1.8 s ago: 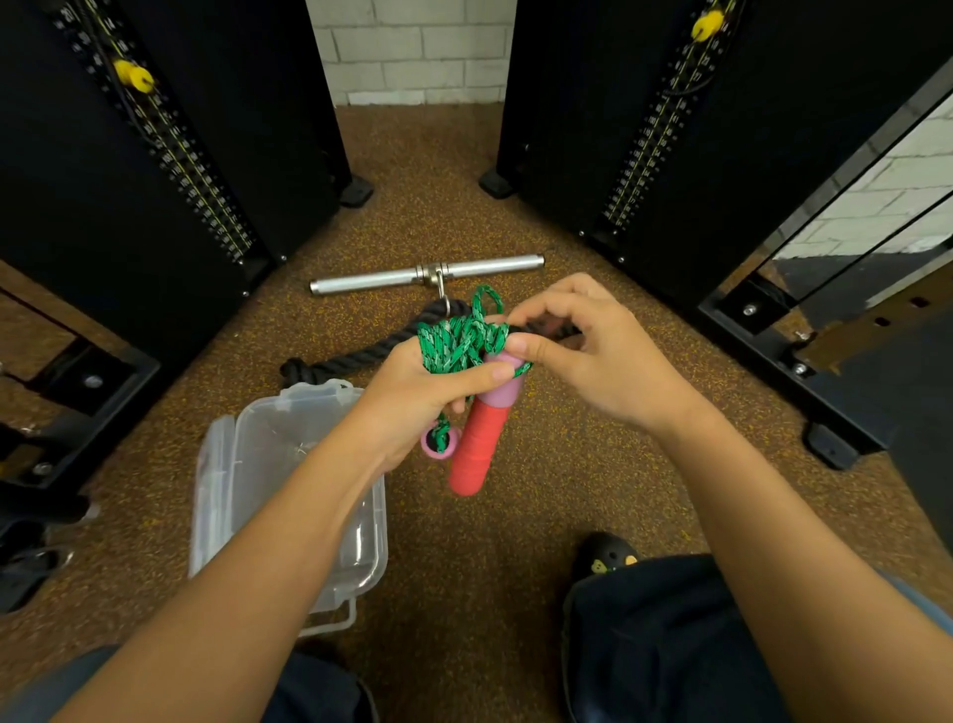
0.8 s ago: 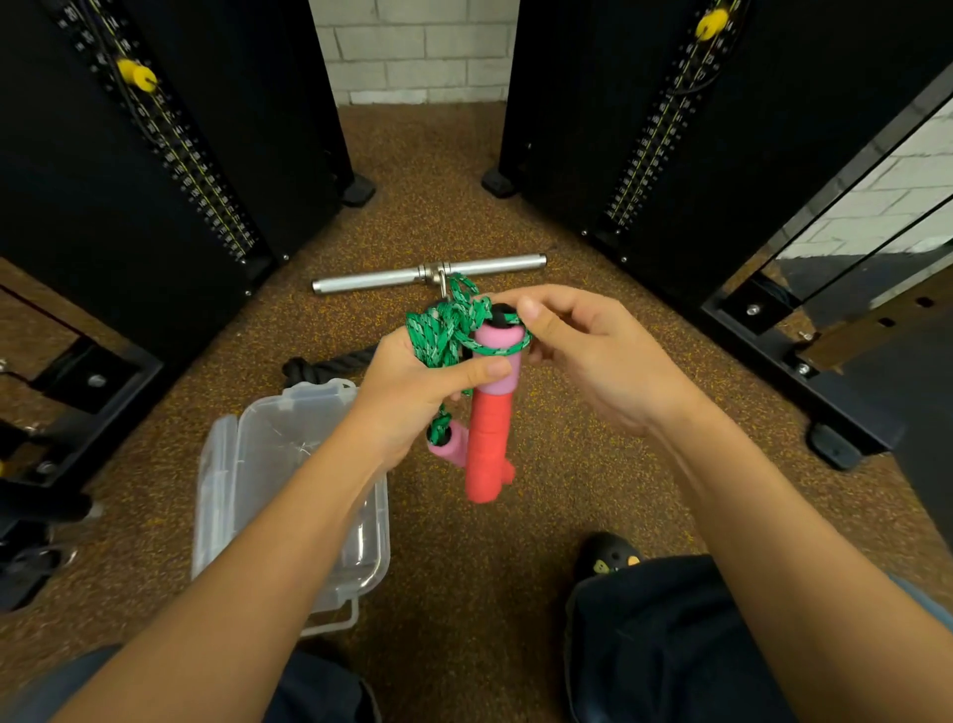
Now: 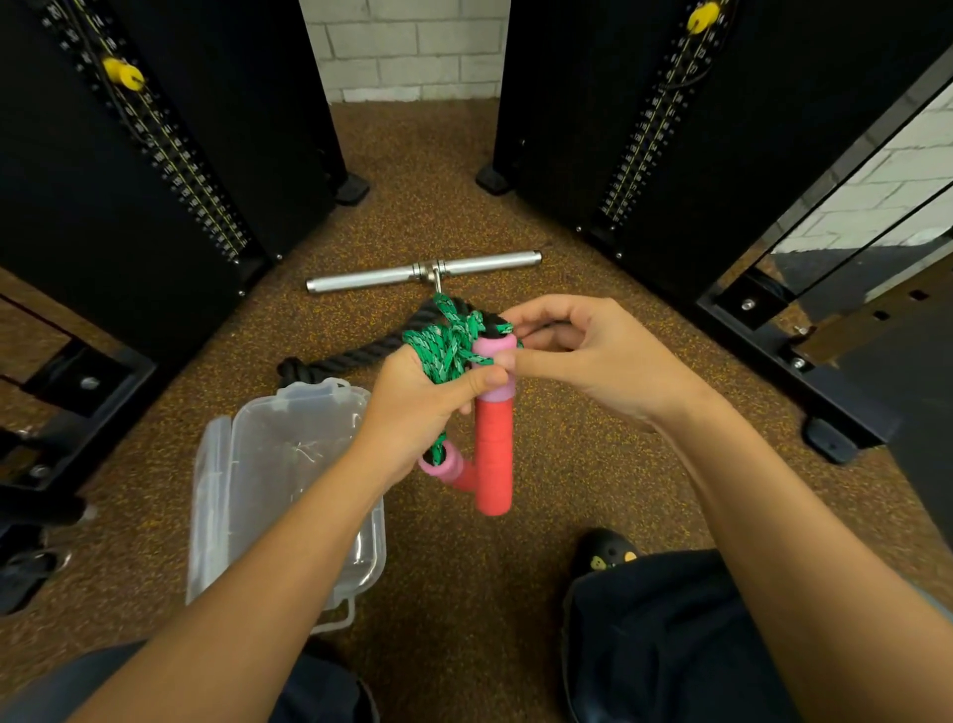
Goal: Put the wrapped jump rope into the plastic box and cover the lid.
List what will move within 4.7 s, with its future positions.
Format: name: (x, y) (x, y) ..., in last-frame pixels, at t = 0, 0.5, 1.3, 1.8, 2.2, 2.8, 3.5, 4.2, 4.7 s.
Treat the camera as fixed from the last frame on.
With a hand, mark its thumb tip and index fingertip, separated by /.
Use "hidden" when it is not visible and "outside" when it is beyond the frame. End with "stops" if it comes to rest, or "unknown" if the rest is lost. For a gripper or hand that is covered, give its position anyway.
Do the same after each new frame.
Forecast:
green jump rope with red and pink handles: (472, 383) (476, 394) (458, 388) (453, 379) (469, 375) (473, 375) (478, 387) (482, 377) (506, 381)
left hand: (505, 372)/(492, 364) (524, 364)/(500, 384) (459, 333)/(476, 357) (456, 305)/(485, 321) (493, 350)/(475, 398) (506, 388)/(479, 391) (531, 398)/(501, 417) (526, 404)/(505, 389) (532, 415)/(498, 417)
right hand: (498, 364)/(495, 329) (492, 329)/(494, 338) (474, 355)/(491, 300) (475, 385)/(486, 379) (507, 312)/(507, 326) (491, 307)/(505, 330) (502, 294)/(514, 327) (549, 273)/(531, 299) (607, 272)/(567, 285)

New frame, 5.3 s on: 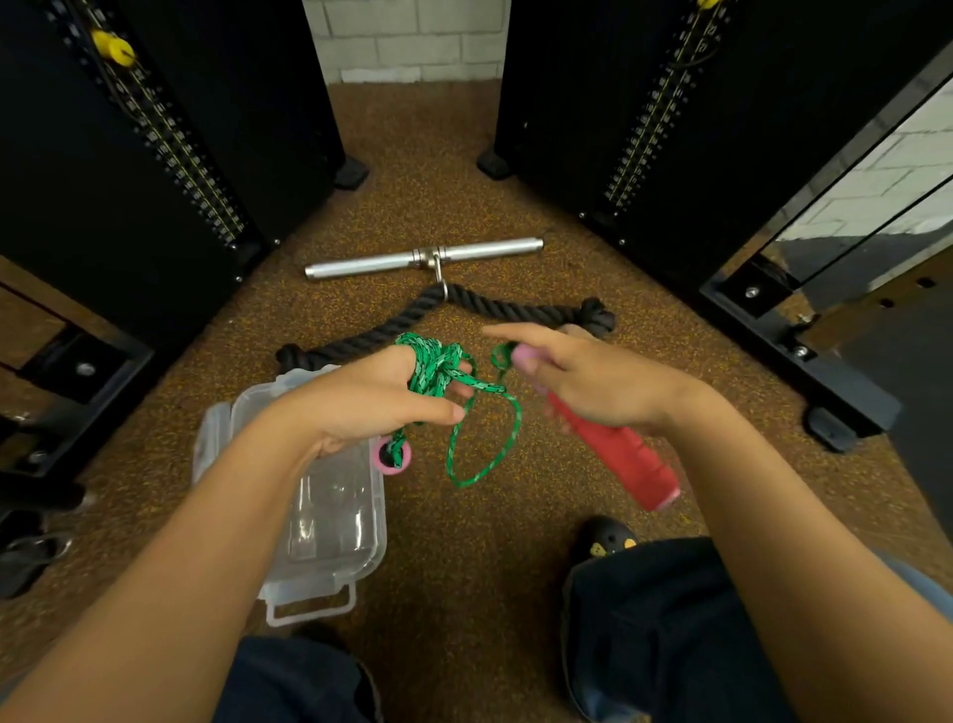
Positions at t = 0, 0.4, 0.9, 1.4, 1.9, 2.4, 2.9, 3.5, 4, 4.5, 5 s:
green jump rope with red and pink handles: (454, 376) (460, 369) (471, 350) (462, 346) (451, 344) (449, 349) (423, 337) (430, 356) (457, 332) (422, 304) (369, 329)
left hand: (461, 418)/(477, 377) (500, 424)/(489, 381) (471, 363)/(480, 390) (464, 340)/(469, 373) (435, 302)/(420, 332) (430, 302)/(414, 330) (404, 295)/(391, 319) (435, 300)/(435, 265) (485, 329)/(483, 396) (440, 298)/(447, 328) (310, 241)/(341, 269)
right hand: (516, 349)/(479, 322) (468, 364)/(454, 332) (525, 317)/(535, 317) (491, 321)/(510, 317) (495, 325)/(503, 357) (462, 340)/(494, 308) (527, 325)/(539, 369) (452, 412)/(460, 399) (491, 356)/(511, 341) (531, 318)/(538, 314) (609, 414)/(600, 345)

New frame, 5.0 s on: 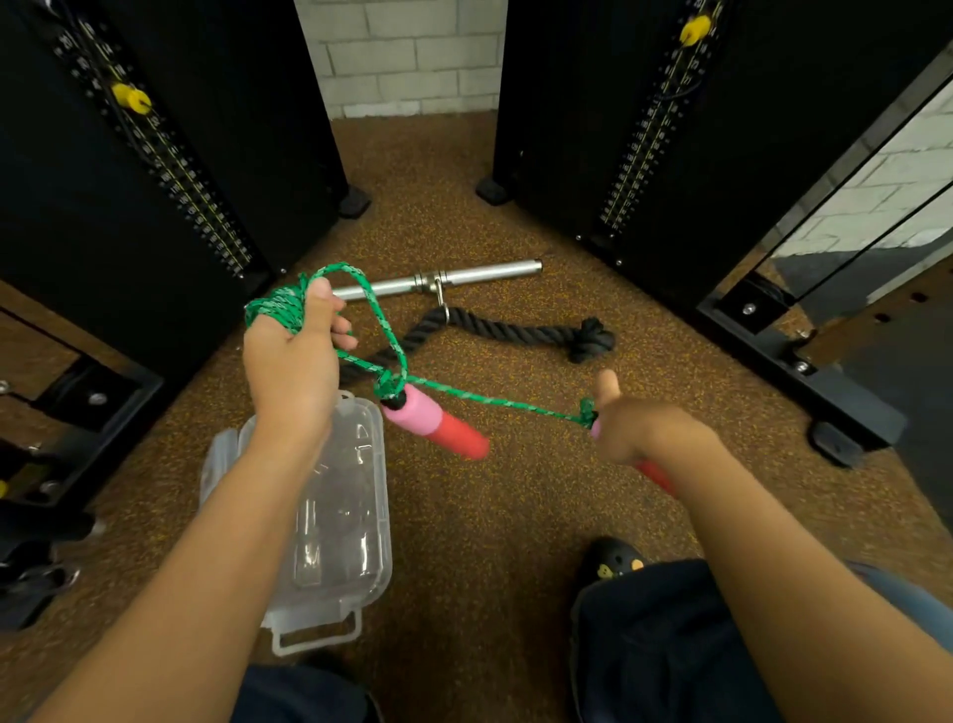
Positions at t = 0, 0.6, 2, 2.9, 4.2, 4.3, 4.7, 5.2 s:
green jump rope with red and pink handles: (372, 358) (461, 365) (440, 348) (476, 405) (466, 379) (463, 380) (462, 391) (458, 412)
left hand: (315, 277)/(345, 302) (449, 309)/(465, 346) (419, 292)/(451, 273) (498, 349)/(470, 388) (500, 360)/(510, 371) (484, 347)/(484, 385) (456, 325)/(452, 347) (473, 332)/(464, 362)
right hand: (609, 435)/(598, 367) (470, 431)/(455, 402) (463, 380)/(458, 378) (486, 327)/(485, 340) (490, 363)/(471, 342) (491, 386)/(469, 339) (482, 352)/(454, 316) (464, 363)/(439, 339)

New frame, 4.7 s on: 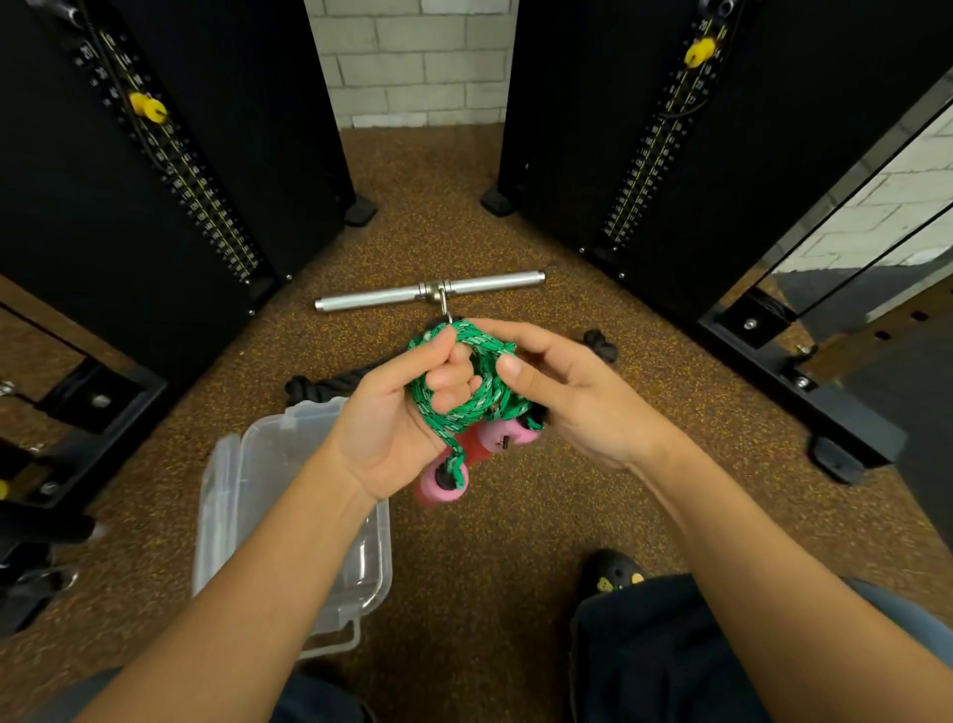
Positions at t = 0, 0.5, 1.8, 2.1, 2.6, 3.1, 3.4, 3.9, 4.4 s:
green jump rope with red and pink handles: (471, 402) (464, 424) (442, 418) (428, 417) (374, 414) (227, 419) (181, 439) (263, 495) (319, 506)
left hand: (467, 339)/(462, 360) (481, 345)/(473, 374) (468, 367)/(460, 394) (472, 388)/(452, 390) (422, 404)/(391, 376) (369, 537)/(338, 444) (330, 566)/(291, 463) (280, 539)/(269, 531) (343, 520)/(318, 512)
right hand: (490, 365)/(463, 328) (471, 375)/(446, 350) (441, 377)/(418, 341) (438, 393)/(412, 351) (391, 389)/(359, 341) (196, 389)/(124, 336) (137, 388)/(77, 357) (306, 425)/(302, 412) (343, 456)/(340, 432)

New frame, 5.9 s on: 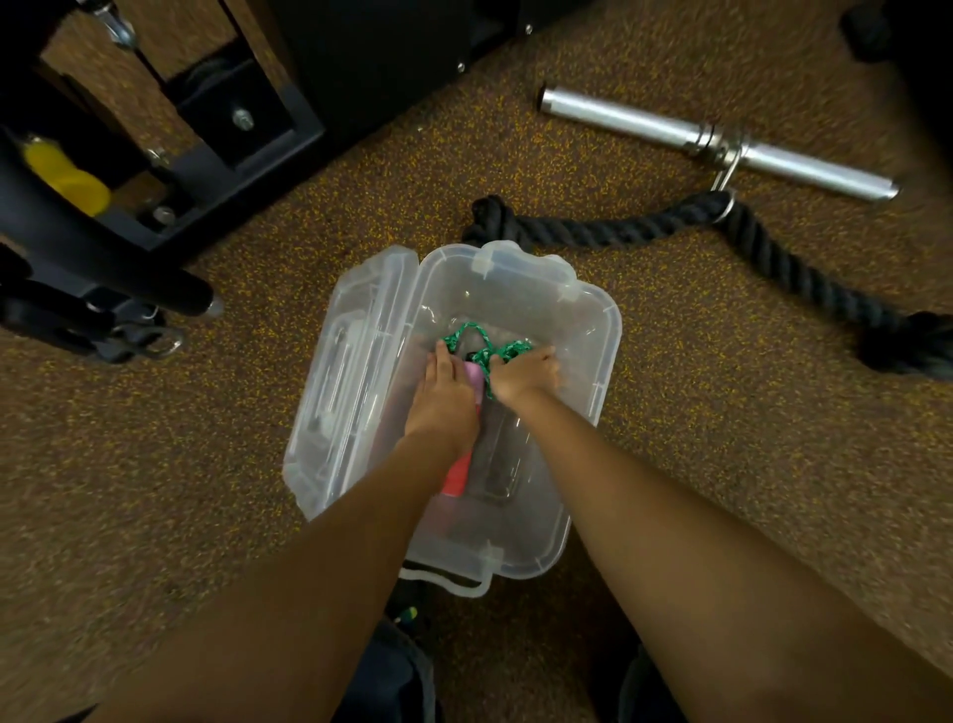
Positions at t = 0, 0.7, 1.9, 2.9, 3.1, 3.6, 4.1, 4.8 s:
green jump rope with red and pink handles: (476, 380) (466, 414) (466, 414) (482, 450) (518, 439) (509, 442) stops
clear plastic box: (499, 414) (499, 414) (499, 414) (487, 452) (511, 439) stops
clear plastic lid with handle: (347, 380) (336, 397) (481, 403) (484, 441) (513, 428) (517, 419) stops
left hand: (459, 396)/(450, 352) (322, 305)/(328, 314) (378, 390)/(375, 363) (420, 499)/(411, 494) (492, 547)/(492, 553) (424, 256)/(436, 259) (417, 336)/(341, 340) (400, 354)/(356, 342)
right hand: (494, 356)/(557, 347) (336, 418)/(392, 395) (567, 456)/(582, 435) (592, 420)/(604, 405) (597, 351)/(598, 328) (659, 363)/(741, 351) (642, 443)/(656, 445) (644, 439)/(685, 434)

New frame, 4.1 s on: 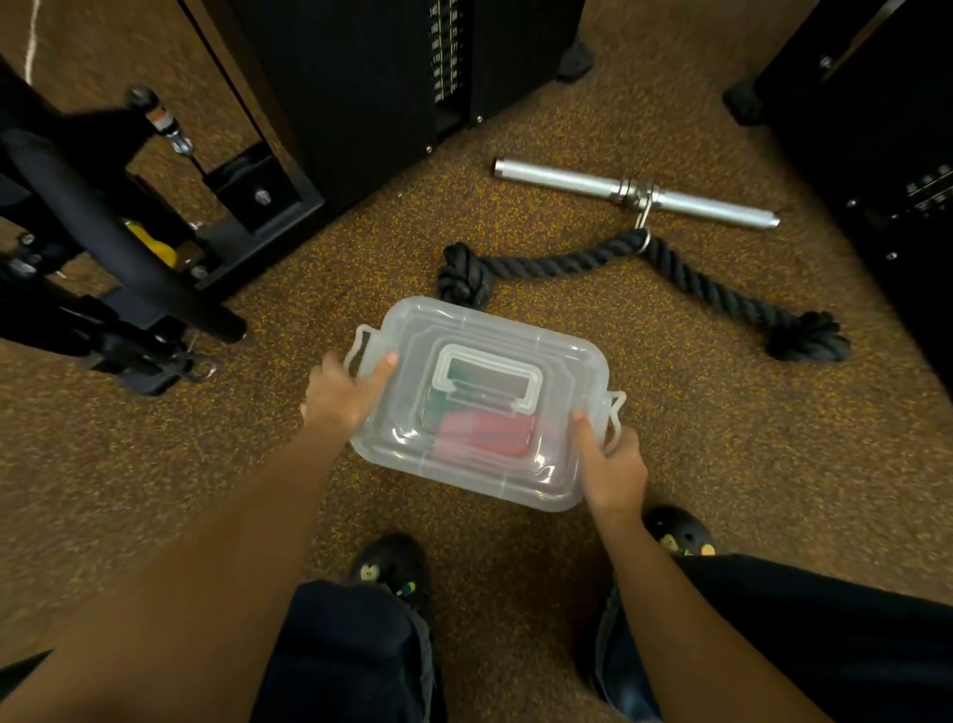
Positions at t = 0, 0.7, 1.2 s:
left hand: (404, 345)/(345, 358) (392, 361)/(358, 356) (414, 359)/(375, 316)
right hand: (580, 417)/(596, 421) (582, 414)/(617, 411) (593, 406)/(629, 396)

